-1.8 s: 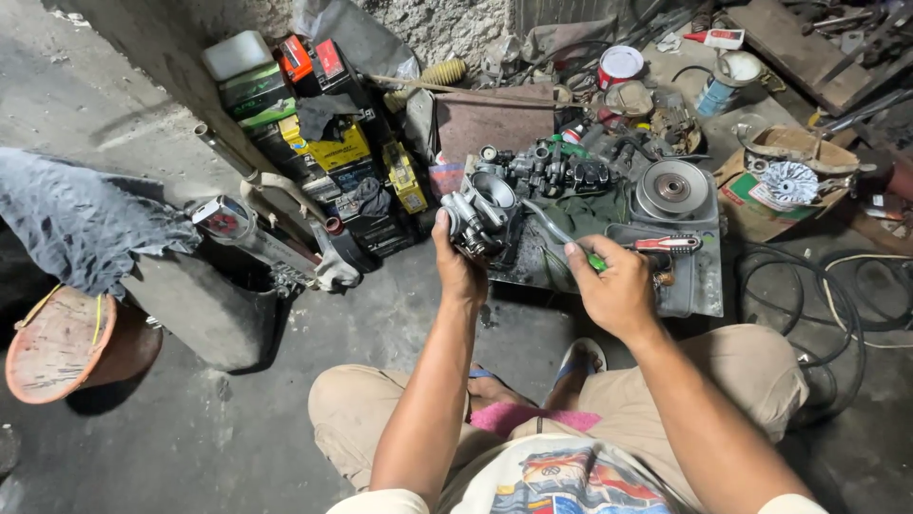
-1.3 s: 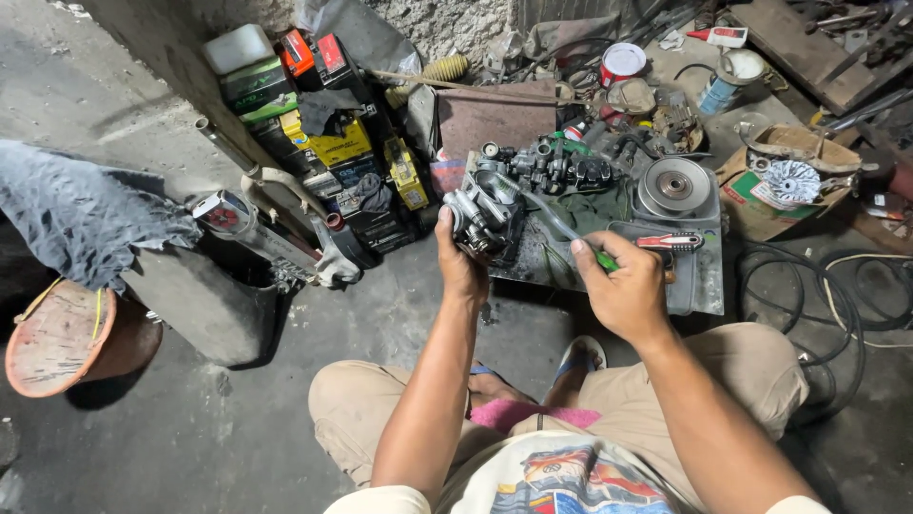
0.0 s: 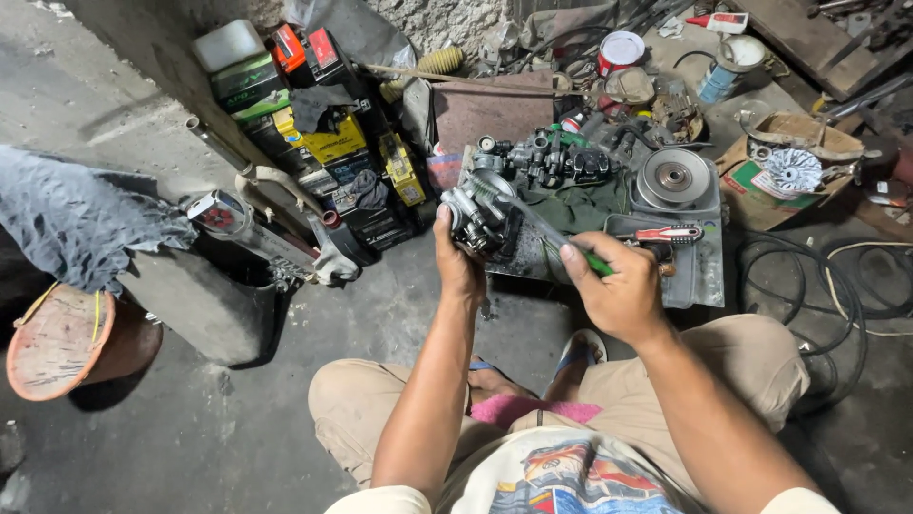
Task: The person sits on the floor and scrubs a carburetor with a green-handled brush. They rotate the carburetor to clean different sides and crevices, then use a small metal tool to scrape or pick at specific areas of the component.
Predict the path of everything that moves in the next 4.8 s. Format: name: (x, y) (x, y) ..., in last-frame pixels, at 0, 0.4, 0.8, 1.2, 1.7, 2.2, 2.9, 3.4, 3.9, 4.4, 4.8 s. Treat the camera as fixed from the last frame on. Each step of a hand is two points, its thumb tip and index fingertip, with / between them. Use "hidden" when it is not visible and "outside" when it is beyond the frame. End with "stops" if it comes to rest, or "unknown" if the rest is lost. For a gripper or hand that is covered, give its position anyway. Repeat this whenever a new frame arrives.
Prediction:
green-handled brush: (545, 230) (546, 224) (558, 215) (559, 215) (539, 225) (562, 210) (546, 222) (547, 219) (556, 223) (564, 215) (543, 231)
right hand: (564, 249)/(563, 256) (569, 242)/(566, 251) (580, 239)/(578, 248) (579, 240)/(580, 246) (563, 245)/(563, 253) (586, 236)/(587, 242) (576, 246)/(573, 253) (572, 241)/(575, 245) (576, 242)/(579, 247) (587, 239)/(586, 244) (567, 251)/(567, 255)

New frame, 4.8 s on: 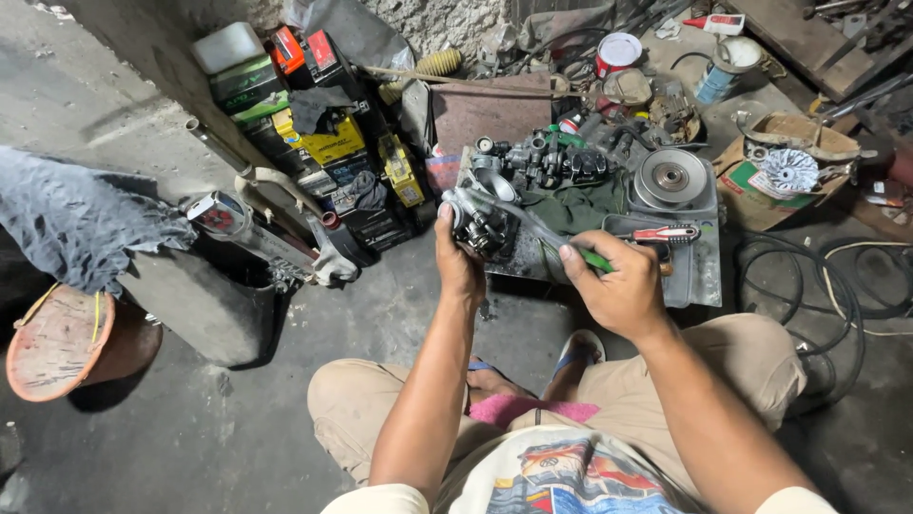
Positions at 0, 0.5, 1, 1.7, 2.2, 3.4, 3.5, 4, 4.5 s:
green-handled brush: (541, 228) (551, 219) (562, 231) (560, 212) (543, 220) (563, 211) (560, 216) stops
right hand: (564, 248)/(565, 253) (574, 239)/(576, 244) (571, 244)/(574, 246) (585, 237)/(586, 241) (572, 242)/(577, 247) (589, 234)/(587, 241) (585, 235)/(584, 244) (576, 240)/(580, 246) (577, 236)/(579, 243)

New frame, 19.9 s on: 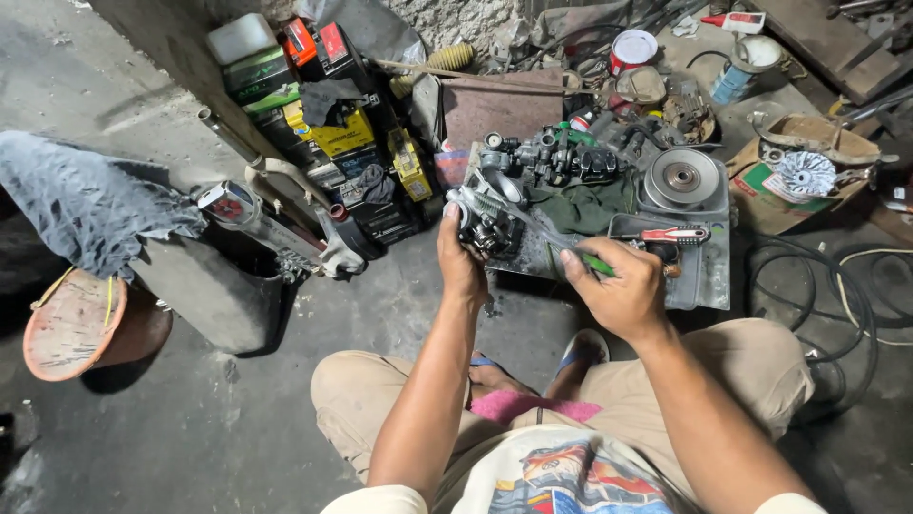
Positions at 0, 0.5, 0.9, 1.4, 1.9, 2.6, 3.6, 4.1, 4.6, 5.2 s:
silver metal carburetor: (485, 216) (483, 202) (485, 196) (488, 199) (494, 201) (500, 199) (499, 205) (505, 222) (488, 194) (490, 153)
green-handled brush: (544, 231) (543, 222) (555, 220) (550, 216) (548, 211) (555, 216) (568, 207) (581, 213) (570, 210) (562, 142)
left hand: (451, 204)/(460, 198) (461, 197)/(468, 204) (475, 194)/(475, 203) (481, 200)/(472, 205) (536, 221)/(469, 187) (539, 234)/(471, 189) (528, 240)/(473, 192) (513, 260)/(480, 197) (509, 230)/(454, 172) (499, 199)/(452, 129)
right hand: (565, 252)/(574, 256) (570, 247)/(576, 244) (578, 241)/(582, 237) (572, 240)/(577, 237) (569, 232)/(576, 231) (570, 234)/(580, 231) (590, 235)/(602, 231) (609, 238)/(618, 236) (596, 233)/(604, 230) (599, 168)/(600, 148)

